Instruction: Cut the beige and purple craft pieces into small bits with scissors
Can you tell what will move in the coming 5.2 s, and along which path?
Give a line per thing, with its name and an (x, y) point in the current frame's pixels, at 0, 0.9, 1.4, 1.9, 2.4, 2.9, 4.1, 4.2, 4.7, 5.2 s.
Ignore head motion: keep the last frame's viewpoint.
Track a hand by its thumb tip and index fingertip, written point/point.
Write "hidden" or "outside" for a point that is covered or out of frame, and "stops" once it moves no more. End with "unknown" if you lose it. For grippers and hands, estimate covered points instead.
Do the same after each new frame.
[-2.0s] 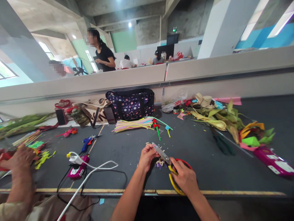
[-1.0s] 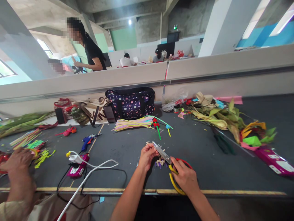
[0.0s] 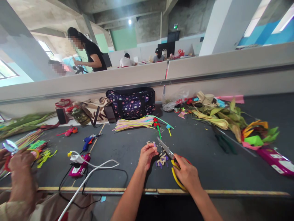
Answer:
left hand: (156, 148)/(155, 146) (156, 148)/(154, 147) (156, 148)/(154, 148) (156, 148)/(154, 147) (154, 146)/(153, 142) (155, 148)/(154, 145) (156, 148)/(154, 147) (155, 148)/(153, 145) (151, 146)/(149, 140) (147, 146)/(149, 145)

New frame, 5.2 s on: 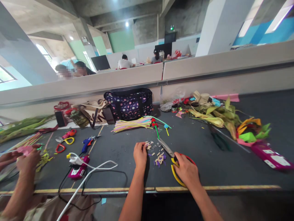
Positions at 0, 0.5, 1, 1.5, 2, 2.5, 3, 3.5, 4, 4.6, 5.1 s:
left hand: (145, 146)/(147, 145) (155, 149)/(156, 150) (162, 150)/(163, 152) (155, 143)/(155, 145) (154, 145)/(153, 142) (155, 145)/(154, 145) (155, 146)/(154, 145) (155, 146)/(154, 145) (156, 146)/(155, 146) (154, 145)/(153, 145) (153, 145)/(153, 145)
right hand: (177, 163)/(175, 154) (177, 162)/(175, 154) (177, 163)/(174, 153) (177, 163)/(174, 154) (173, 164)/(169, 156) (172, 164)/(168, 156) (172, 164)/(168, 156) (172, 165)/(168, 156) (172, 165)/(168, 156) stops

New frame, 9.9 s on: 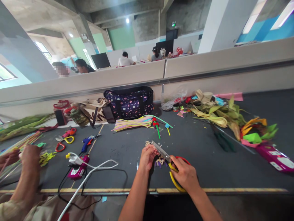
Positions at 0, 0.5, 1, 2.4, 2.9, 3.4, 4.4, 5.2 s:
large scissors with yellow and red handles: (170, 161) (172, 157) (172, 149) (175, 160) (171, 161) (171, 160) (172, 158) (172, 156)
left hand: (156, 148)/(154, 149) (154, 145)/(153, 146) (161, 151)/(161, 150) (155, 146)/(155, 148) (156, 146)/(155, 148) (156, 147)/(156, 149) (157, 146)/(157, 147) (144, 145)/(146, 144)
right hand: (175, 166)/(170, 157) (175, 164)/(172, 155) (169, 151)/(170, 144) (174, 166)/(175, 156) (170, 164)/(171, 157) (170, 165)/(171, 157) (171, 162)/(171, 156) (173, 161)/(172, 154)

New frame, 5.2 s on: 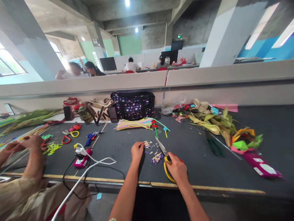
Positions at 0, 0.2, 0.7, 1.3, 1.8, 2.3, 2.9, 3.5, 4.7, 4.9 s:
left hand: (143, 144)/(145, 144) (144, 144)/(145, 144) (152, 153)/(153, 153) (149, 148)/(150, 149) (151, 150)/(153, 152) (150, 143)/(149, 140) (151, 144)/(150, 144) stops

